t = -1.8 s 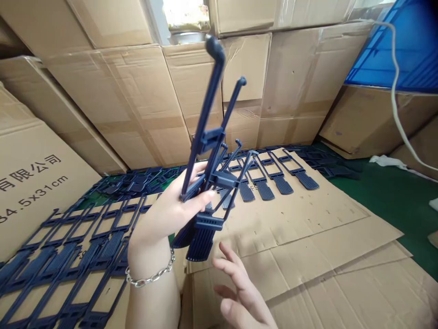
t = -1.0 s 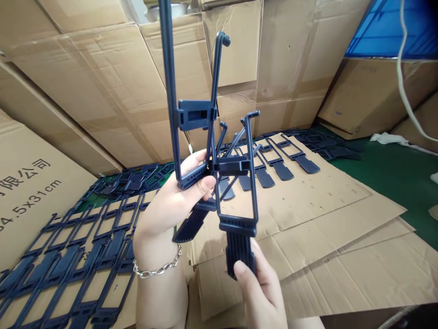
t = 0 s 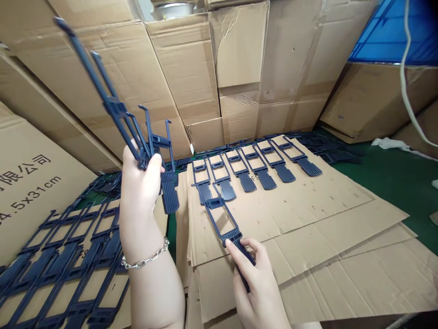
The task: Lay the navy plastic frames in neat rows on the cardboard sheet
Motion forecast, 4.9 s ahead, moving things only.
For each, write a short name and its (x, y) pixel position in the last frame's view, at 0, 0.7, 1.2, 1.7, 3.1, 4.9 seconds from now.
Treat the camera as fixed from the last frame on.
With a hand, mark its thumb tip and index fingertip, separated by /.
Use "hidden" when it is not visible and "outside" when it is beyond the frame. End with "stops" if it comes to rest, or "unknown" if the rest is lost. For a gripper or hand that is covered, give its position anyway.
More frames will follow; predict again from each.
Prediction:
navy plastic frame: (229, 232) (210, 235) (205, 232) (208, 241) (204, 237) (204, 237)
navy plastic frame: (168, 174) (191, 165) (223, 201) (217, 192) (179, 242) (242, 265)
navy plastic frame: (152, 155) (167, 155) (185, 161) (204, 167) (116, 161) (156, 160)
navy plastic frame: (131, 137) (131, 139) (219, 167) (184, 152) (67, 158) (118, 137)
left hand: (158, 158)/(148, 140) (179, 152)/(157, 128) (229, 185)/(230, 159) (213, 173)/(210, 148) (112, 160)/(73, 134) (155, 157)/(143, 128)
right hand: (245, 273)/(227, 243) (216, 281)/(206, 245) (207, 267)/(203, 239) (216, 253)/(218, 241) (212, 295)/(196, 260) (263, 302)/(251, 270)

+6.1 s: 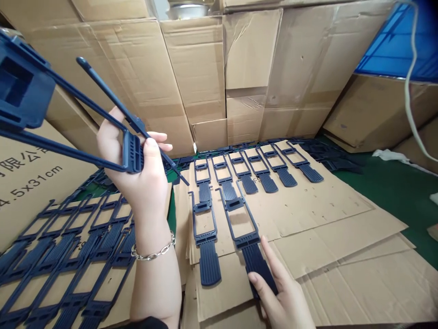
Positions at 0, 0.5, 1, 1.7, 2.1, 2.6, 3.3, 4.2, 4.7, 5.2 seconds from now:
navy plastic frame: (246, 238) (238, 240) (235, 239) (238, 236) (242, 236) (236, 235) stops
navy plastic frame: (152, 143) (157, 151) (166, 148) (170, 150) (171, 147) (188, 160) (222, 200) (283, 238) (270, 228) (303, 250)
navy plastic frame: (103, 135) (113, 134) (135, 134) (140, 130) (146, 131) (181, 138) (167, 158) (120, 133) (167, 149) (236, 160)
left hand: (155, 146)/(129, 113) (156, 146)/(136, 114) (170, 144)/(154, 117) (170, 146)/(157, 118) (173, 145)/(162, 119) (193, 153)/(189, 131) (207, 189)/(208, 140) (153, 136)/(141, 129) (147, 150)/(198, 142) (236, 171)/(240, 176)
right hand: (256, 271)/(262, 239) (249, 288)/(250, 244) (244, 289)/(248, 245) (246, 282)/(251, 254) (249, 282)/(253, 255) (247, 283)/(252, 248) (219, 270)/(239, 223) (306, 276)/(309, 251) (276, 271)/(283, 240) (303, 276)/(306, 241)

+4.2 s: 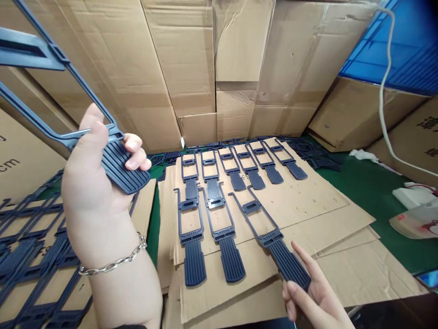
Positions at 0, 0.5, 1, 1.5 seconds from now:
navy plastic frame: (269, 236) (257, 225) (288, 249) (288, 249)
navy plastic frame: (79, 119) (142, 141) (224, 156) (326, 184)
left hand: (123, 124)/(111, 116) (111, 141)/(182, 135) (223, 168)/(227, 172) (377, 234)/(332, 200)
right hand: (289, 271)/(292, 245) (262, 267)/(269, 236) (287, 272)/(291, 237) (321, 253)/(332, 218)

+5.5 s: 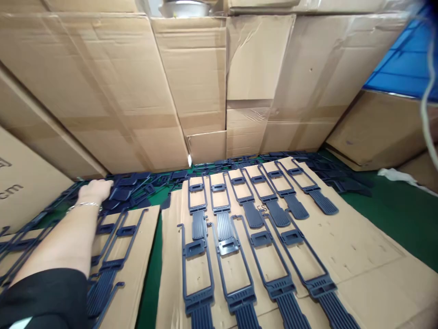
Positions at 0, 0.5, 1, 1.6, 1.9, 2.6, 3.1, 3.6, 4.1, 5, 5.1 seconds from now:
navy plastic frame: hidden hidden (208, 192) (428, 317) (389, 298) (374, 286) (375, 286) (366, 286) (354, 277) (354, 285) (354, 285)
navy plastic frame: hidden (87, 161) (204, 214) (271, 312) (235, 276) (223, 256) (225, 258) (236, 241) (249, 243) (397, 265) (411, 267)
left hand: (114, 185)/(113, 187) (85, 154)/(83, 160) (204, 213)/(206, 237) outside/(417, 319) (253, 282)/(288, 249) (235, 256)/(244, 227) (240, 265)/(247, 238) (252, 240)/(255, 232) (275, 241)/(283, 225) (274, 285)/(373, 316) (224, 267)/(260, 259)

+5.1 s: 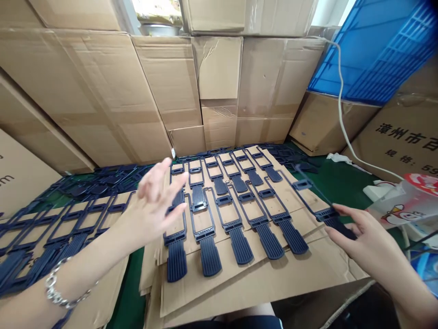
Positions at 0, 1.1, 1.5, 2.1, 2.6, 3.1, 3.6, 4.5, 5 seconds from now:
navy plastic frame: (281, 218) (281, 218) (281, 218) (281, 218) (281, 218) (281, 218) (272, 231) stops
navy plastic frame: (324, 213) (303, 211) (302, 213) (302, 213) (302, 213) (294, 217) (285, 219) stops
flat cardboard sheet: (234, 201) (234, 201) (234, 201) (230, 204) (224, 208) stops
left hand: (182, 202)/(189, 177) (154, 219)/(161, 209) (155, 217)/(161, 207) (148, 220)/(155, 209) (151, 231)/(156, 213) stops
right hand: (326, 224)/(329, 210) (304, 214)/(303, 204) (298, 179)/(300, 181) (301, 184)/(296, 186) (287, 188)/(287, 182) (278, 204)/(280, 186) (262, 203)/(258, 189) (252, 207)/(249, 195) unknown

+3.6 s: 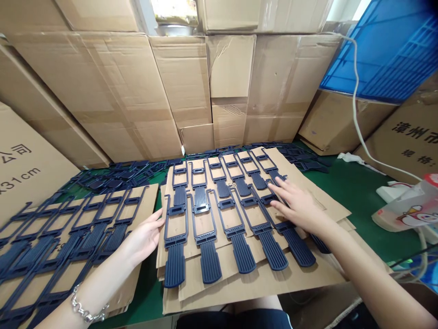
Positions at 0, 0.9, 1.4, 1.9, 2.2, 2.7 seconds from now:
navy plastic frame: (176, 239) (176, 239) (176, 239) (171, 240) (156, 240) (139, 234)
navy plastic frame: (206, 237) (206, 237) (206, 237) (202, 237) (194, 235) (178, 229)
navy plastic frame: (235, 231) (235, 231) (235, 231) (231, 231) (223, 232) (207, 226)
navy plastic frame: (261, 228) (261, 228) (261, 228) (258, 228) (250, 230) (232, 225)
navy plastic frame: (284, 226) (282, 224) (283, 223) (283, 226) (276, 228) (258, 224)
navy plastic frame: (316, 238) (316, 238) (316, 238) (303, 220) (297, 221) (278, 219)
flat cardboard sheet: (233, 203) (233, 203) (233, 204) (231, 203) (223, 204) (207, 200)
left hand: (166, 222)/(169, 206) (166, 222)/(168, 206) (166, 223)/(169, 207) (163, 222)/(168, 212) (155, 218)/(160, 209) (144, 214)/(153, 201)
right hand: (273, 199)/(269, 185) (263, 202)/(259, 191) unknown

